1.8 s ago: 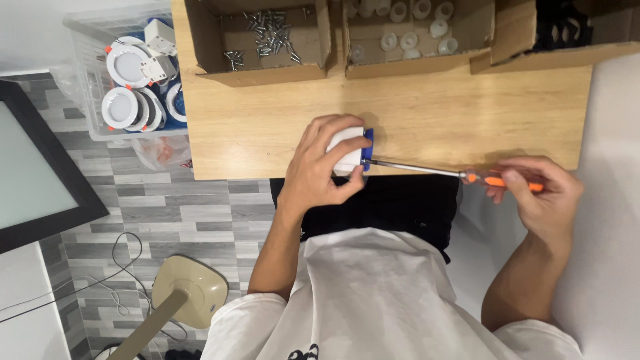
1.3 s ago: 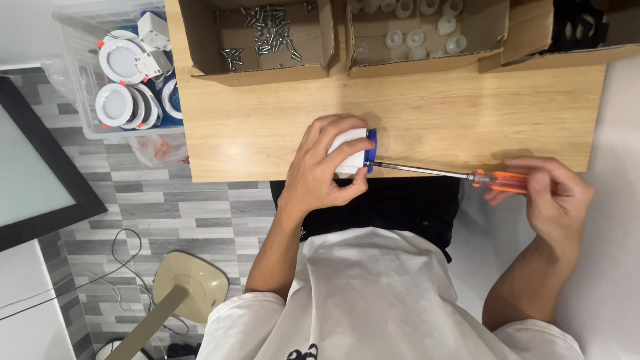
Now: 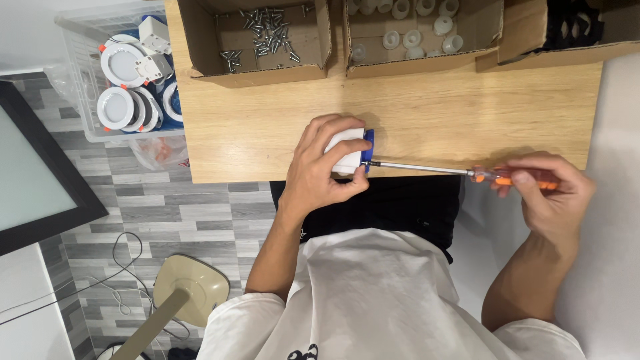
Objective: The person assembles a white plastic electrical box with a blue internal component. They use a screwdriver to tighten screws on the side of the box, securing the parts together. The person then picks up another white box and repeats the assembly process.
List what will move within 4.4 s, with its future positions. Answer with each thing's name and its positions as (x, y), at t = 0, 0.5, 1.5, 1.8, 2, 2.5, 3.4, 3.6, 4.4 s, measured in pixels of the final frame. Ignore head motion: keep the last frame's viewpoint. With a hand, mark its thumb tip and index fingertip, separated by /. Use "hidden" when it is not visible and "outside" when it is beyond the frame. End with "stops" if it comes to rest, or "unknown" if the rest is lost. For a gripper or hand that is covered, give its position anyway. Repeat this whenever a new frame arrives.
orange-handled screwdriver: (476, 174) (489, 180) (495, 165) (495, 166) (491, 167) (486, 171) (472, 176) (472, 175) (475, 170)
left hand: (362, 161)/(367, 148) (370, 163)/(368, 160) (377, 173)/(363, 125) (381, 171)/(361, 127) (380, 172)/(363, 128) (381, 167)/(363, 152) (375, 164)/(374, 148) stops
right hand: (516, 170)/(514, 165) (539, 189)/(540, 177) (540, 190)/(547, 173) (554, 182)/(553, 169) (549, 182)/(546, 169) (544, 185)/(541, 170) (513, 181)/(507, 169) (507, 186)/(508, 172) (502, 188)/(511, 178)

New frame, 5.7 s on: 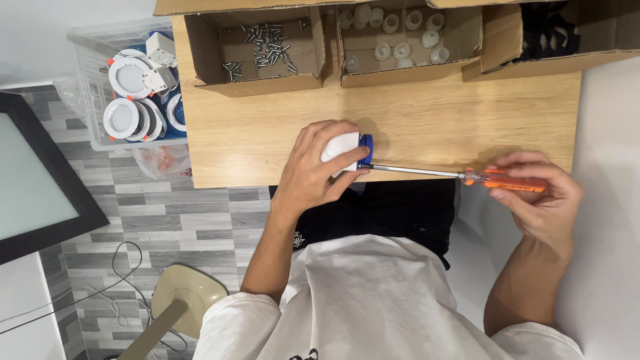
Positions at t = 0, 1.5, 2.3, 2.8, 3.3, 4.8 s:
orange-handled screwdriver: (465, 176) (461, 181) (462, 182) (463, 178) (465, 177) (495, 167)
left hand: (366, 167)/(366, 151) (366, 167)/(365, 151) (367, 167)/(366, 151) (364, 167)/(368, 151) (356, 164)/(366, 150) (348, 156)/(338, 124)
right hand: (492, 195)/(511, 173) (499, 183)/(491, 165) (503, 176)/(497, 170) (505, 170)/(491, 164) (496, 184)/(500, 167) (528, 192)/(545, 180)

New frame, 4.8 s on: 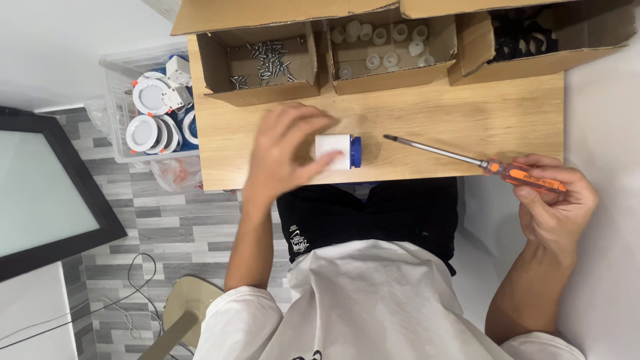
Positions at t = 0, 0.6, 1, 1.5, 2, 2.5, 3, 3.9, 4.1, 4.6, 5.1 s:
orange-handled screwdriver: (486, 165) (473, 171) (462, 173) (455, 173) stops
left hand: (339, 151)/(330, 123) (362, 167)/(349, 152) (357, 164)/(353, 152) stops
right hand: (519, 187)/(535, 175) (524, 181)/(527, 169) (509, 181)/(511, 171) (511, 167)/(496, 164) (482, 184)/(493, 174) (486, 179)/(494, 167) (488, 168)/(485, 163) (481, 186)/(496, 169) (480, 175)/(480, 160) (476, 187)/(488, 165) (478, 184)/(491, 169)

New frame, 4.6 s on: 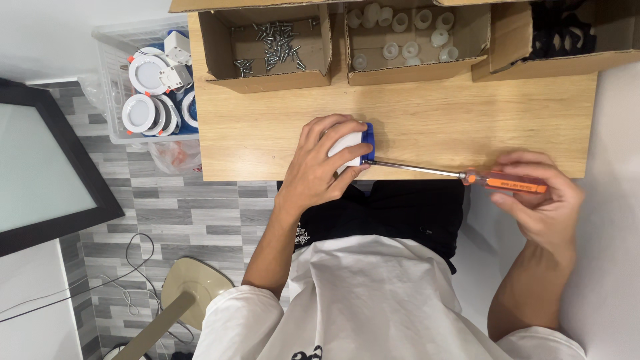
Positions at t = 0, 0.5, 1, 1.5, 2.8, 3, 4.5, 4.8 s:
orange-handled screwdriver: (467, 177) (468, 175) (468, 177) (466, 180) (508, 147) (485, 126) (459, 126) (457, 125)
blue and black socket insert: (369, 142) (369, 143) (369, 143) (368, 143) (369, 150) (369, 150) (355, 145) (355, 145)
small metal screw: (364, 162) (364, 161) (364, 163) (363, 163) (341, 123) (288, 37) hidden hidden
left hand: (366, 160)/(369, 150) (365, 161)/(368, 151) (364, 163)/(367, 152) (361, 162)/(366, 152) (336, 137)/(338, 136) (291, 59)/(278, 63) (362, 174)/(382, 126) (366, 180)/(378, 126)
right hand: (493, 192)/(507, 169) (495, 188)/(510, 173) (499, 185)/(508, 171) (502, 178)/(505, 173) (559, 160)/(561, 159) (528, 135)/(533, 136) (480, 151)/(489, 146) (477, 151)/(483, 146)

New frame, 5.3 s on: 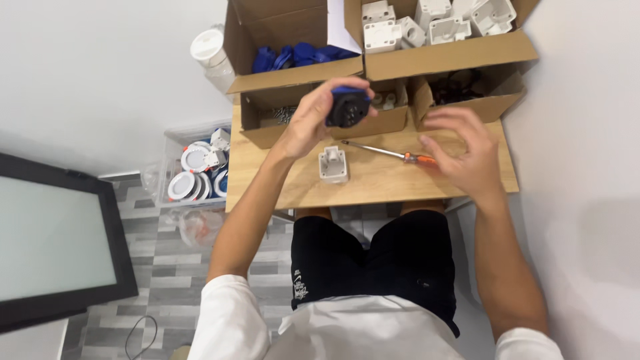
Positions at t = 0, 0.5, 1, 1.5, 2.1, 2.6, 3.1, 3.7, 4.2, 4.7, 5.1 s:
orange-handled screwdriver: (404, 156) (404, 156) (404, 156) (404, 156) (404, 156) (384, 146) (396, 156) (421, 60) (416, 49) (412, 47) (397, 53)
blue and black socket insert: (347, 106) outside outside outside (282, 25) (298, 8) (291, 11) (284, 19) (294, 16) (298, 13) (291, 5)
thin black gasket: (348, 100) outside outside (456, 28) hidden hidden hidden hidden hidden hidden hidden
left hand: (330, 91)/(370, 80) outside outside (278, 3)/outside outside outside outside outside outside outside outside
right hand: (420, 135)/(426, 124) outside (402, 6)/(399, 12) (475, 27)/(485, 25) (480, 53)/(473, 52) (378, 146)/(380, 137) (380, 149)/(377, 143) (409, 51)/(408, 29) (382, 21)/(355, 34) (377, 21)/(353, 32) (383, 24)/(345, 31)

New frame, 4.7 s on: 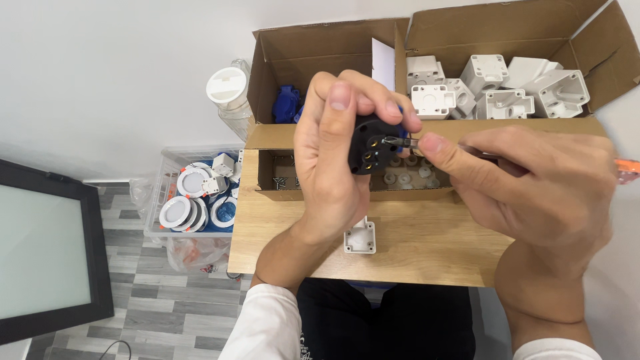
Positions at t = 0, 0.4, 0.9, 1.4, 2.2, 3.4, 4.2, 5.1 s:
orange-handled screwdriver: (490, 156) (471, 157) (491, 161) (505, 173) (495, 171) (525, 217) (495, 204) outside
blue and black socket insert: (376, 143) (372, 139) (369, 140) (328, 134) (350, 154) (352, 155) (363, 153) (308, 99)
left hand: (341, 95)/(364, 115) (344, 87)/(364, 106) (338, 93)/(357, 112) (274, 83)/(313, 102) (308, 102)/(337, 122) (303, 111)/(338, 128) (321, 100)/(357, 120) (289, 132)/(288, 60)
right hand: (459, 131)/(427, 144) (464, 133)/(415, 139) (475, 133)/(416, 137) (442, 146)/(398, 154) (387, 156)/(431, 157) (471, 164)/(422, 173) (444, 165)/(394, 166) (561, 139)/(562, 103)

